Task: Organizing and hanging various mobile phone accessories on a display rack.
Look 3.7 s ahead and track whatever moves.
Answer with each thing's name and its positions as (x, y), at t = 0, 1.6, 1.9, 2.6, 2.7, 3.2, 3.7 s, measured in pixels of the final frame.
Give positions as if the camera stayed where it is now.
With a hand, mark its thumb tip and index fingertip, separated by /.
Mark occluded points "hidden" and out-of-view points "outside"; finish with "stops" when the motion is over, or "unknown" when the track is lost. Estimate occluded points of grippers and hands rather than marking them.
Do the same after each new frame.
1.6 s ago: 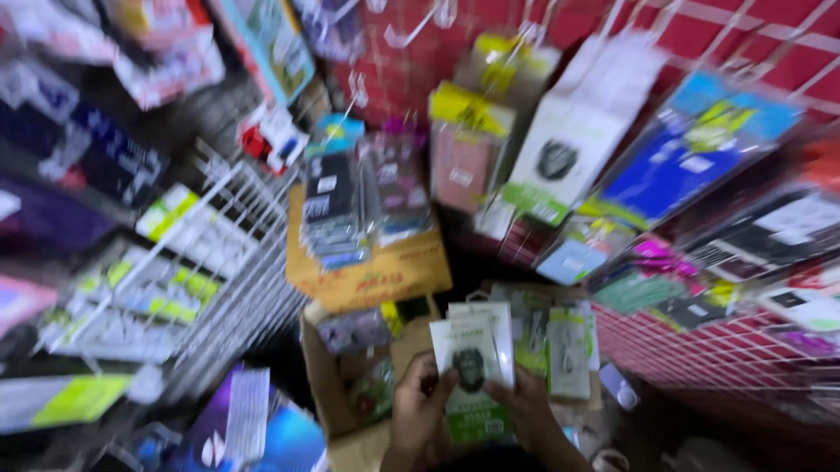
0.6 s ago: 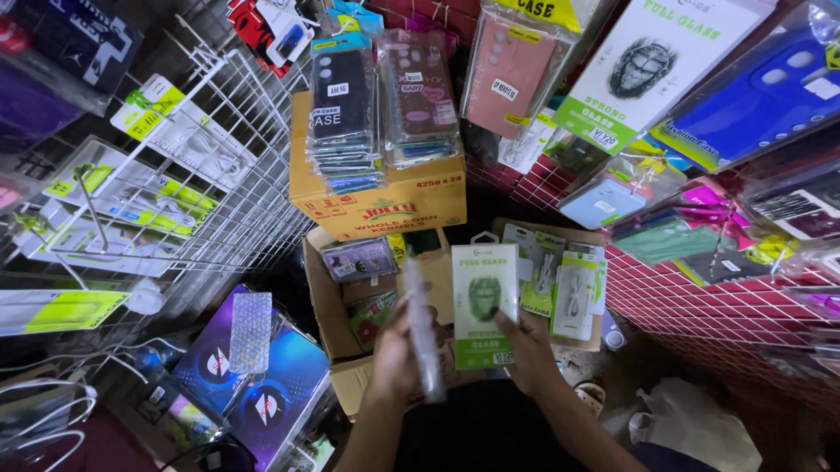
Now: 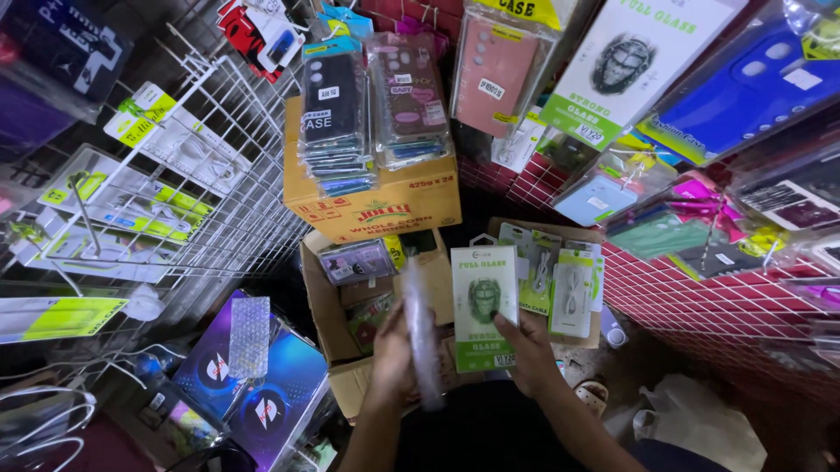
white and green screen protector pack: (420, 334) (616, 62) (627, 38) (617, 68) stops
white and green screen protector pack: (484, 307) hidden hidden (502, 281) (503, 288) (472, 317) (452, 327)
left hand: (404, 315)/(425, 302) (583, 34)/outside (584, 49)/(564, 6) (515, 198)/(507, 173) (500, 241)/(488, 213) (451, 332)/(444, 311) (430, 338)/(427, 323)

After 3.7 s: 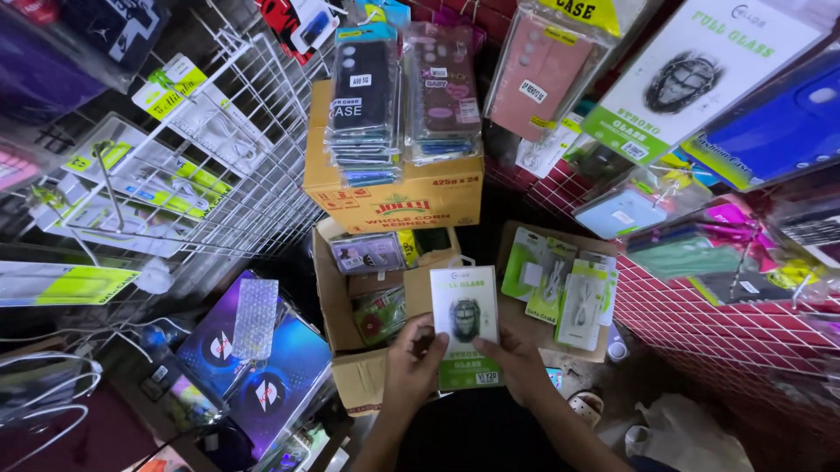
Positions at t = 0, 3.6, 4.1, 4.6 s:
white and green screen protector pack: (466, 325) (654, 104) stops
left hand: (445, 335)/(443, 320) (490, 175)/(489, 153) (366, 305)/(365, 298) (396, 336)/(385, 303)
right hand: (479, 343)/(474, 319) (524, 319)/(515, 311) (485, 326)/(474, 322) (460, 341)/(451, 333)

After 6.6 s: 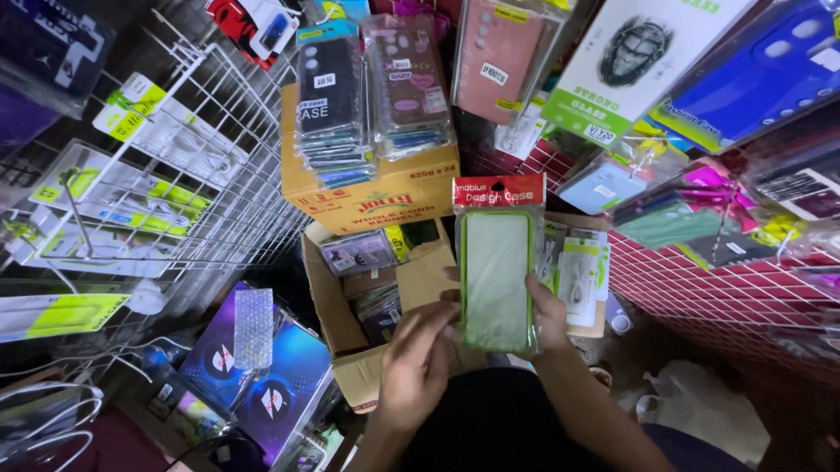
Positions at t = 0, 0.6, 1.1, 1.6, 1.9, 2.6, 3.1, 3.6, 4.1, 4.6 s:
green phone case in red-topped bag: (497, 269) (494, 271) (497, 269) (488, 274) (504, 270) (496, 269) (513, 259) (518, 267) (512, 290) (498, 297)
left hand: (445, 334)/(453, 306) (469, 343)/(471, 317) (468, 336)/(472, 312) (471, 345)/(475, 324) (481, 347)/(480, 329) (483, 351)/(490, 341) (481, 342)/(478, 328) (463, 319)/(463, 329) (450, 334)/(446, 350) (436, 342)/(439, 345)
right hand: (536, 272)/(470, 257) (518, 278)/(467, 260) (522, 265)/(475, 254) (517, 274)/(469, 265) (529, 270)/(478, 258) (524, 265)/(478, 255) (560, 256)/(494, 232) (556, 298)/(499, 246) (579, 288)/(512, 245) (573, 276)/(530, 247)

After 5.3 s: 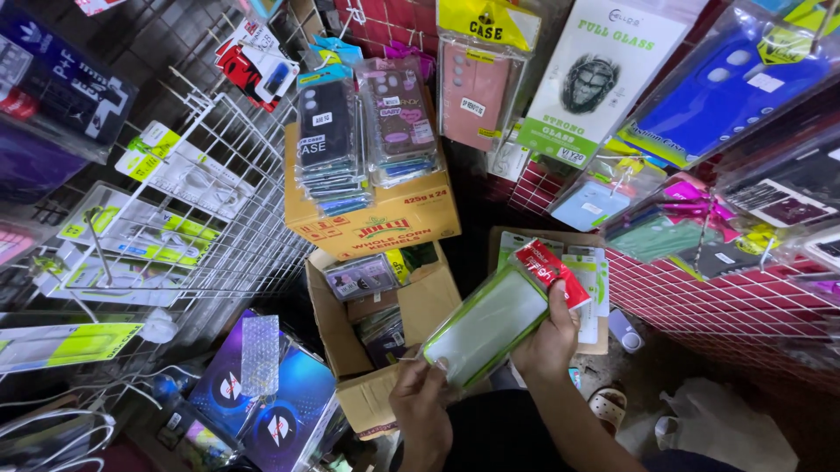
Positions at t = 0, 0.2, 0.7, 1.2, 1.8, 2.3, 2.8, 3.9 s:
green phone case in red-topped bag: (496, 321) (485, 317) (481, 316) (503, 304) (515, 300) (525, 296) (535, 294) (531, 302)
left hand: (440, 362)/(437, 357) (431, 364)/(426, 349) (426, 362)/(417, 344) (465, 387)/(463, 355) (463, 364)/(467, 348) (456, 361)/(465, 354) (436, 347)/(459, 322) (463, 340)/(462, 322)
right hand: (562, 284)/(544, 264) (553, 283)/(547, 266) (541, 289)/(541, 279) (582, 278)/(518, 248) (585, 301)/(535, 248) (611, 291)/(551, 240) (616, 287)/(560, 244) (611, 286)/(559, 251)

